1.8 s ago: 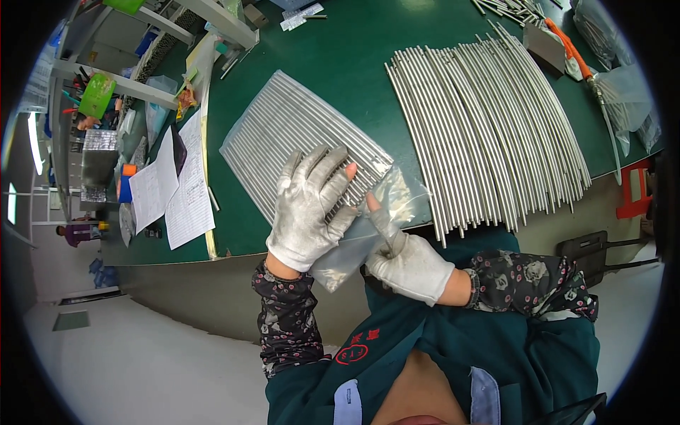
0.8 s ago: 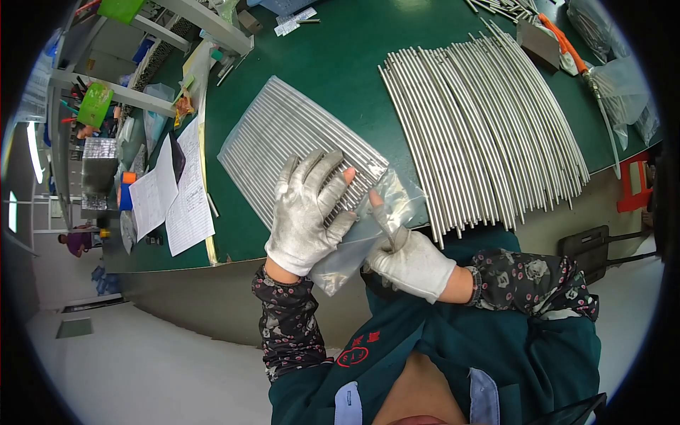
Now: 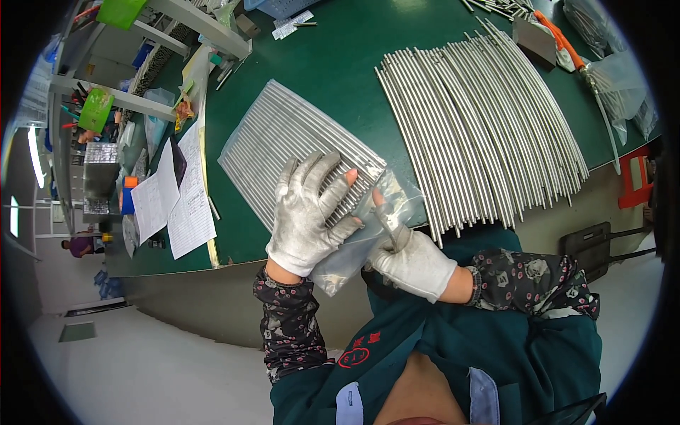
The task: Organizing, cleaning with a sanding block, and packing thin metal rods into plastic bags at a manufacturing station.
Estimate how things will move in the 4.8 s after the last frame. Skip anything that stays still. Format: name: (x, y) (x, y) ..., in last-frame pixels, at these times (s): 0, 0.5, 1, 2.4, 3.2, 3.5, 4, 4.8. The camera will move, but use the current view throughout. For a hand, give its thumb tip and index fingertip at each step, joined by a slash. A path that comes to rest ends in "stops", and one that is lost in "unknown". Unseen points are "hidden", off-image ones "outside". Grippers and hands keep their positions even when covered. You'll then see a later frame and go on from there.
clear plastic bag of metal rods: (310, 176) (310, 178) (312, 179) (314, 179) (295, 170) (320, 169) (329, 156) (314, 144)
left hand: (365, 225)/(356, 174) (364, 226)/(353, 174) (361, 223)/(349, 174) (366, 225)/(352, 177) (336, 240)/(324, 243) (341, 247)/(324, 239) (360, 244)/(376, 244) (388, 201)/(393, 205)
right hand: (377, 259)/(379, 246) (373, 256)/(363, 200) (369, 250)/(371, 187) (374, 250)/(364, 193) (345, 231)/(317, 201) (337, 193)/(351, 155) (336, 211)/(351, 176) (318, 188)/(338, 171)

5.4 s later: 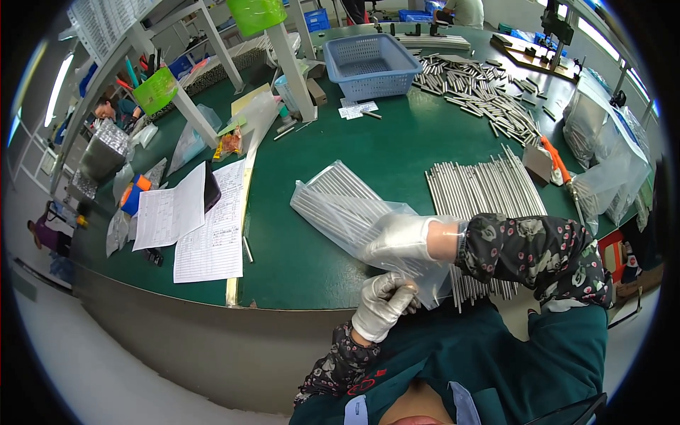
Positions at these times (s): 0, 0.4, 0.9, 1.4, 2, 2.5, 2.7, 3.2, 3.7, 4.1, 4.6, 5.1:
clear plastic bag of metal rods: (367, 225) (364, 228) (363, 230) (369, 231) (363, 237) (381, 247) (405, 253) (421, 224) stops
bunch of thin metal rods: hidden hidden hidden (378, 239) (382, 254) (486, 287) (534, 268) (526, 220) (501, 278) (502, 204) (494, 231) hidden
left hand: (410, 287)/(413, 288) (365, 279)/(354, 267) (343, 277)/(332, 253) (361, 259)/(350, 235) (330, 258)/(322, 235) (314, 264)/(297, 242) (333, 263)/(307, 236) (348, 281)/(327, 250) (492, 249)/(500, 241) (525, 216)/(521, 226) (511, 250)/(478, 239) (433, 316)/(442, 260)
right hand: (366, 262)/(373, 255) (363, 266)/(364, 254) (369, 262)/(368, 254) (365, 261)/(362, 252) (405, 290)/(402, 283) (524, 339)/(509, 324) (551, 328)/(544, 310) (534, 264)/(527, 257) (552, 307)/(511, 308) (514, 172)/(515, 138) (481, 199)/(488, 169) (493, 203)/(498, 176)

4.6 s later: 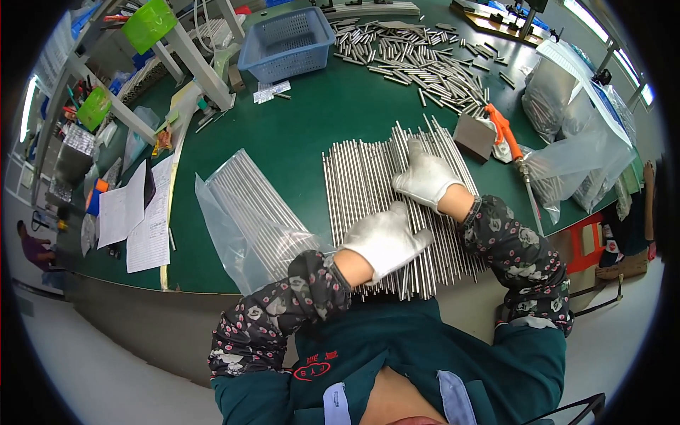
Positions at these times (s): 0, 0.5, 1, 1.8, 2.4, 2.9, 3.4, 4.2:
clear plastic bag of metal rods: (258, 223) (258, 223) (255, 239) (245, 245) (265, 244) (234, 243) (231, 241) (238, 241)
left hand: (428, 238)/(393, 221) (317, 309)/(308, 255) (241, 299)/(229, 294) (282, 318)/(268, 297) (208, 195)/(183, 186) (192, 262)/(176, 247) (232, 314)/(215, 285) (271, 321)/(247, 308)
right hand: (399, 177)/(415, 141) (412, 181)/(422, 149) (356, 255)/(329, 208) (352, 265)/(326, 226) (333, 267)/(316, 228) (276, 279)/(247, 247) (274, 268)/(247, 229) (322, 225)/(304, 195)

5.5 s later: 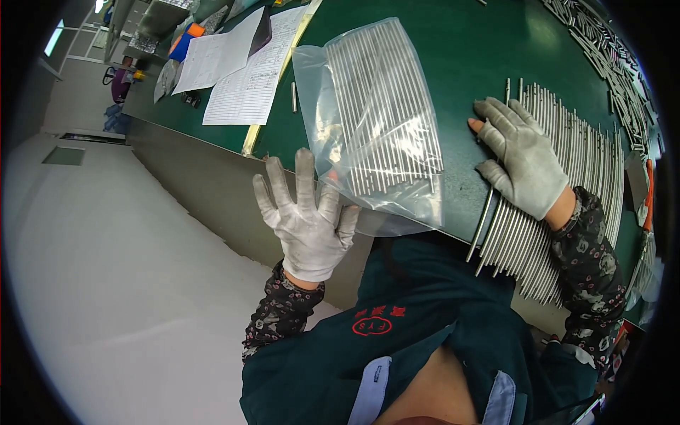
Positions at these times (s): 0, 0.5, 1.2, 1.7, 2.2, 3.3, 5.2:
left hand: (351, 199)/(338, 174) (352, 192)/(350, 186) (365, 191)/(352, 179) (368, 192)/(357, 170) (366, 187)/(355, 171) (333, 203)/(336, 186) (392, 190)/(355, 180)

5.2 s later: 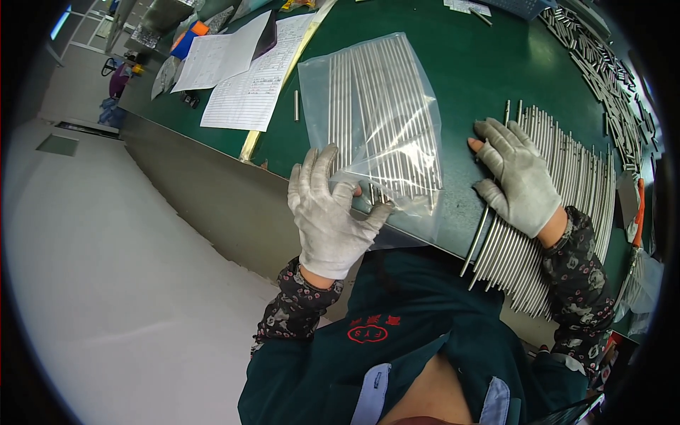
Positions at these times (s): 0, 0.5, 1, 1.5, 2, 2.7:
left hand: (390, 203)/(354, 192) (370, 203)/(356, 175) (349, 207)/(353, 174) (346, 210)/(347, 187) (331, 214)/(323, 197) (333, 209)/(322, 198)

